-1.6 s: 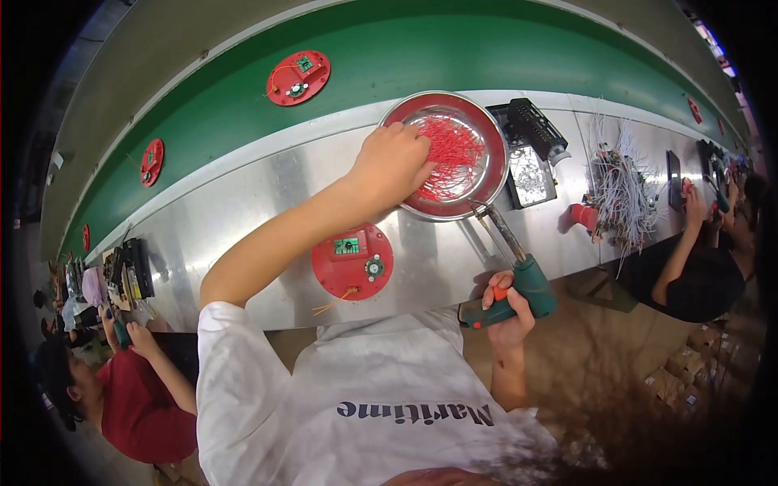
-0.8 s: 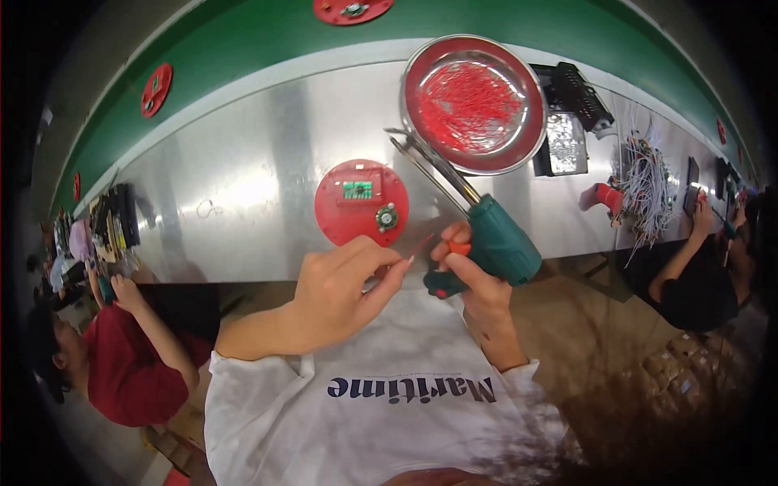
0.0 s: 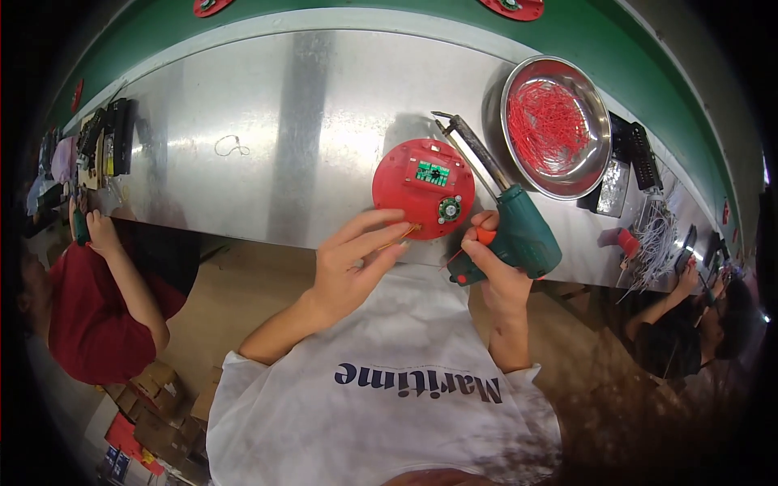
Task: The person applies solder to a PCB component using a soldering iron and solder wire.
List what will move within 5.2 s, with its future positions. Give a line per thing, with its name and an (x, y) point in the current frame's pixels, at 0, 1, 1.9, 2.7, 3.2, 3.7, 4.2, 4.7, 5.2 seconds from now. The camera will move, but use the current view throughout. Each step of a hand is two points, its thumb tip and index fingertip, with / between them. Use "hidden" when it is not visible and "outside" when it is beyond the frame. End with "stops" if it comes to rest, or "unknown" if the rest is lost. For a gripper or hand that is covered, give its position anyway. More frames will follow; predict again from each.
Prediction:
green soldering gun: (520, 228) (491, 228) (500, 214) (518, 229) (522, 277) (523, 277) (535, 277) (563, 281) (565, 286)
red disc with circuit board: (423, 188) (412, 199) (417, 195) (423, 197) (425, 195) (425, 196) (427, 193) (434, 192) (450, 188)
short red wire: (387, 247) (427, 247) (435, 239) (410, 222) hidden hidden hidden hidden hidden
left hand: (401, 245)/(404, 222) (427, 260)/(427, 252) (427, 248)/(431, 238) (410, 220)/(413, 210) (417, 207)/(412, 207) (417, 207)/(412, 206) (418, 206)/(413, 205) (414, 208)/(411, 208) (403, 205)/(419, 165)
right hand: (465, 246)/(484, 219) (433, 242)/(445, 216) (449, 232)/(461, 210) (478, 234)/(481, 221) (485, 288)/(491, 270) (486, 288)/(492, 274) (497, 286)/(506, 274) (540, 288)/(534, 273) (546, 291)/(539, 276)

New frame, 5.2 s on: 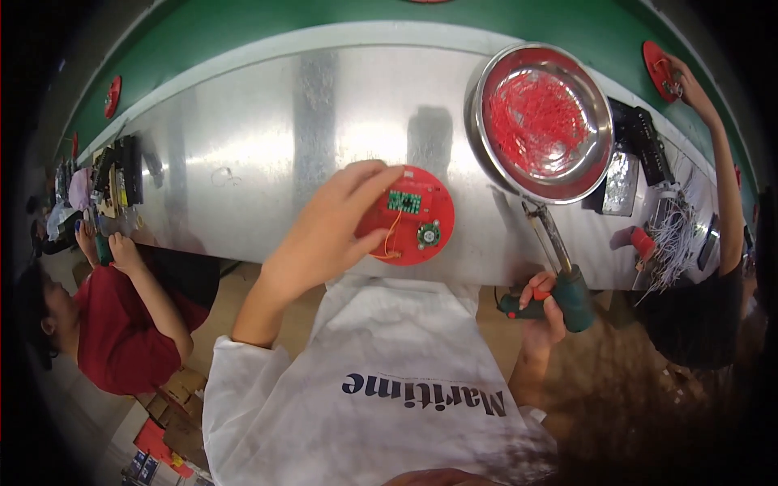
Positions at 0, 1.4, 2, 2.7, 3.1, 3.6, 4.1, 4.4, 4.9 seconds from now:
green soldering gun: (570, 295) (566, 292) (568, 291) (549, 274) (510, 251) (501, 246) (477, 238) (480, 237) (484, 232)
red disc with circuit board: (405, 215) outside stops
red disc with circuit board: (428, 1) (395, 209) (392, 208) (392, 208) (392, 208) (392, 208) (395, 215) stops
short red wire: hidden hidden hidden (471, 272) (433, 283) (368, 252) (405, 264) (407, 267) (415, 268)
left hand: (386, 224)/(397, 183) (426, 180)/(382, 163) (507, 137)/(501, 125) (457, 285)/(453, 277) (428, 292)/(424, 286) (389, 247)/(393, 237) (403, 267)/(408, 255) (408, 271)/(413, 259) (417, 271)/(419, 261)
right hand: (549, 301)/(542, 285) (544, 295)/(538, 281) (547, 294)/(541, 279) (504, 283)/(513, 260) (448, 274)/(467, 248) (444, 265)/(461, 237) (422, 254)/(435, 228) (422, 262)/(435, 236) (427, 256)/(441, 233)

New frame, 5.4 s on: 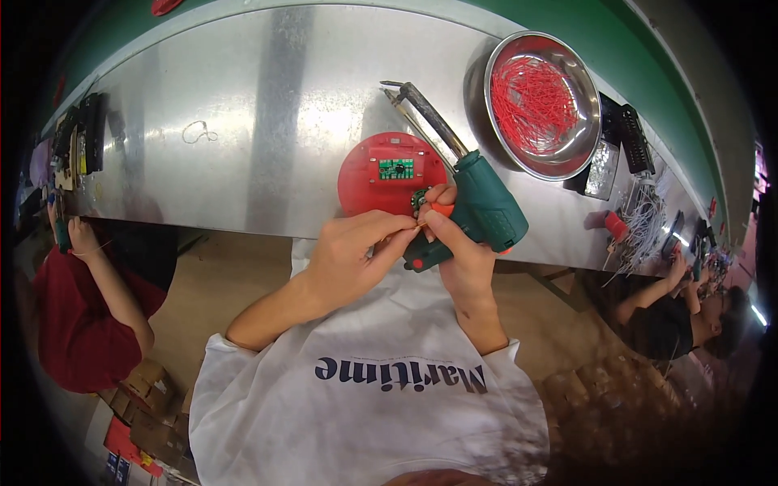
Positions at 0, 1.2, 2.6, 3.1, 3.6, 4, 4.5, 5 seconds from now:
green soldering gun: (485, 198) (514, 258) (518, 267) (545, 265) (553, 267) (554, 265) (552, 273) (552, 266)
red disc with circuit board: (391, 182) (394, 185) (397, 185) (398, 184) (398, 183) (258, 12) outside outside
red disc with circuit board: (168, 4) (168, 4) (168, 4) (168, 4) (168, 4) (168, 4) outside (412, 153)
left hand: (408, 234)/(411, 223) (392, 196)/(389, 196) (390, 193)/(389, 192) (392, 199)/(385, 196) (381, 196)/(379, 160) (242, 47)/(223, 20) outside (431, 136)/(368, 116)
right hand: (429, 219)/(440, 197) (471, 263)/(476, 250) (480, 272)/(485, 259) (518, 277)/(513, 254) (530, 275)/(524, 256) (537, 270)/(532, 250) (535, 279)/(530, 263) (536, 272)/(529, 255)

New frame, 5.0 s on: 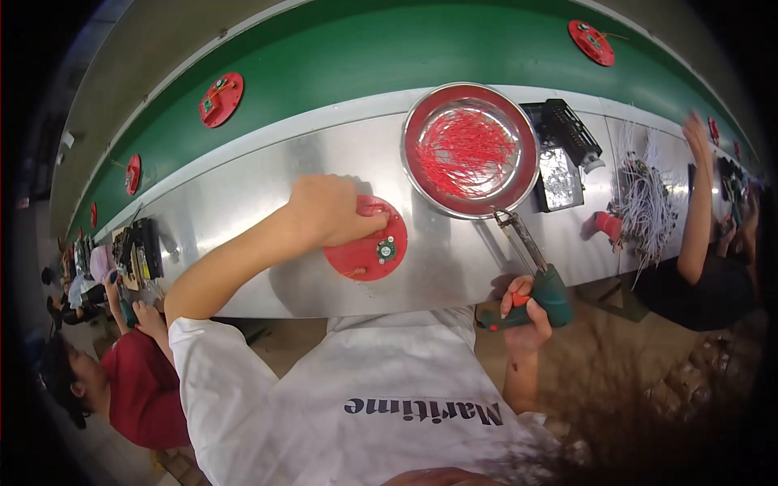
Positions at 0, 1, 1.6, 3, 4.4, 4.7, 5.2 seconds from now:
green soldering gun: (548, 293) (551, 294) (461, 270) (426, 269) (429, 254) (451, 259) (493, 307)
red disc with circuit board: (365, 238) (371, 240) (371, 240) (363, 261) (369, 261) (377, 262) (383, 260)
short red wire: hidden (446, 168) (399, 311) (380, 303) (381, 290) (368, 287) hidden
left hand: (385, 218)/(339, 216) (447, 183)/(440, 175) (392, 319)/(396, 315) (382, 308)/(386, 298) (380, 296)/(383, 286) (370, 285)/(370, 276) (374, 275)/(370, 274)
right hand: (532, 304)/(523, 289) (534, 302)/(522, 290) (412, 300)/(422, 276) (388, 294)/(389, 269) (391, 282)/(397, 264) (417, 276)/(418, 261) (460, 323)/(463, 311)

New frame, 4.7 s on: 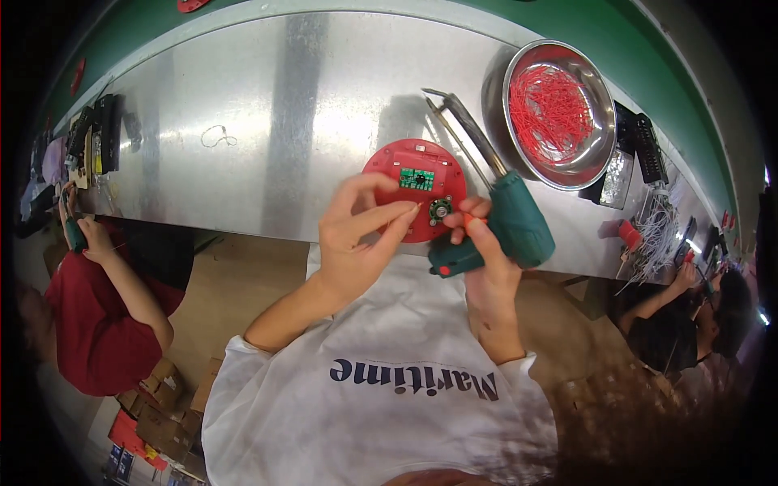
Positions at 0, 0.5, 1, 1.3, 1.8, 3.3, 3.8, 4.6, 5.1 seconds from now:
green soldering gun: (517, 216) (523, 275) (522, 273) (522, 274) (552, 272) (563, 272) stops
red disc with circuit board: (415, 191) (418, 189) (418, 191) (419, 191) (417, 191) outside stops
red disc with circuit board: (193, 2) hidden hidden hidden hidden outside (403, 111) (414, 154) (414, 154)
left hand: (404, 216)/(409, 206) (410, 206)/(407, 203) (411, 206)/(408, 204) (411, 205)/(408, 203) (409, 201)/(408, 202) outside (425, 111)/(377, 74) (515, 124)/(511, 115) (537, 127)/(534, 118)
right hand: (472, 223)/(474, 205) (484, 282)/(489, 270) (485, 284)/(490, 271) (485, 282)/(493, 272) (525, 284)/(521, 260) (545, 278)/(537, 261) stops

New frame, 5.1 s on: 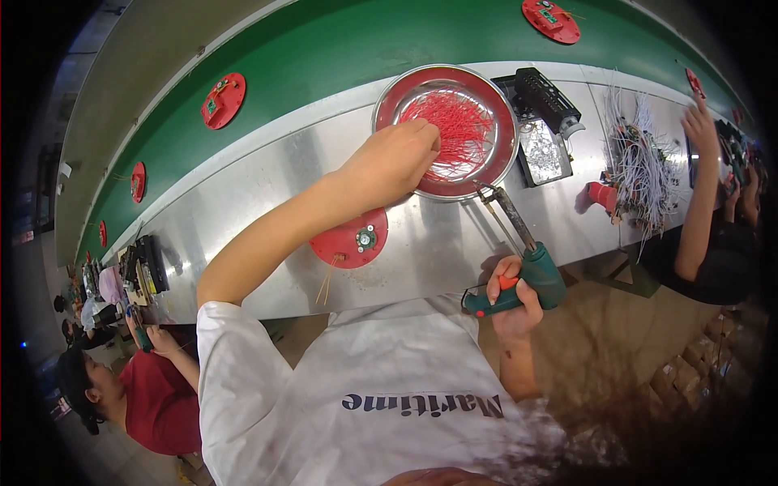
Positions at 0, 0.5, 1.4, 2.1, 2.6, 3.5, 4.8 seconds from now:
green soldering gun: (541, 273) (543, 273) (451, 235) (432, 250) (403, 256) (407, 246) (491, 285)
red disc with circuit board: (348, 230) (348, 230) (348, 230) (361, 241) (360, 261) (363, 261) (371, 260)
short red wire: hidden (428, 157) (376, 277) (344, 289) (363, 295) (374, 294) hidden
left hand: (433, 155)/(429, 148) (428, 162)/(429, 151) (362, 286)/(365, 276) (353, 289)/(355, 279) (367, 301)/(374, 292) (374, 299)/(375, 289) (359, 269)/(354, 268)
right hand: (521, 285)/(508, 273) (524, 283)/(510, 273) (403, 265)/(417, 235) (392, 285)/(397, 255) (368, 284)/(371, 254) (377, 281)/(379, 259) (461, 307)/(461, 291)

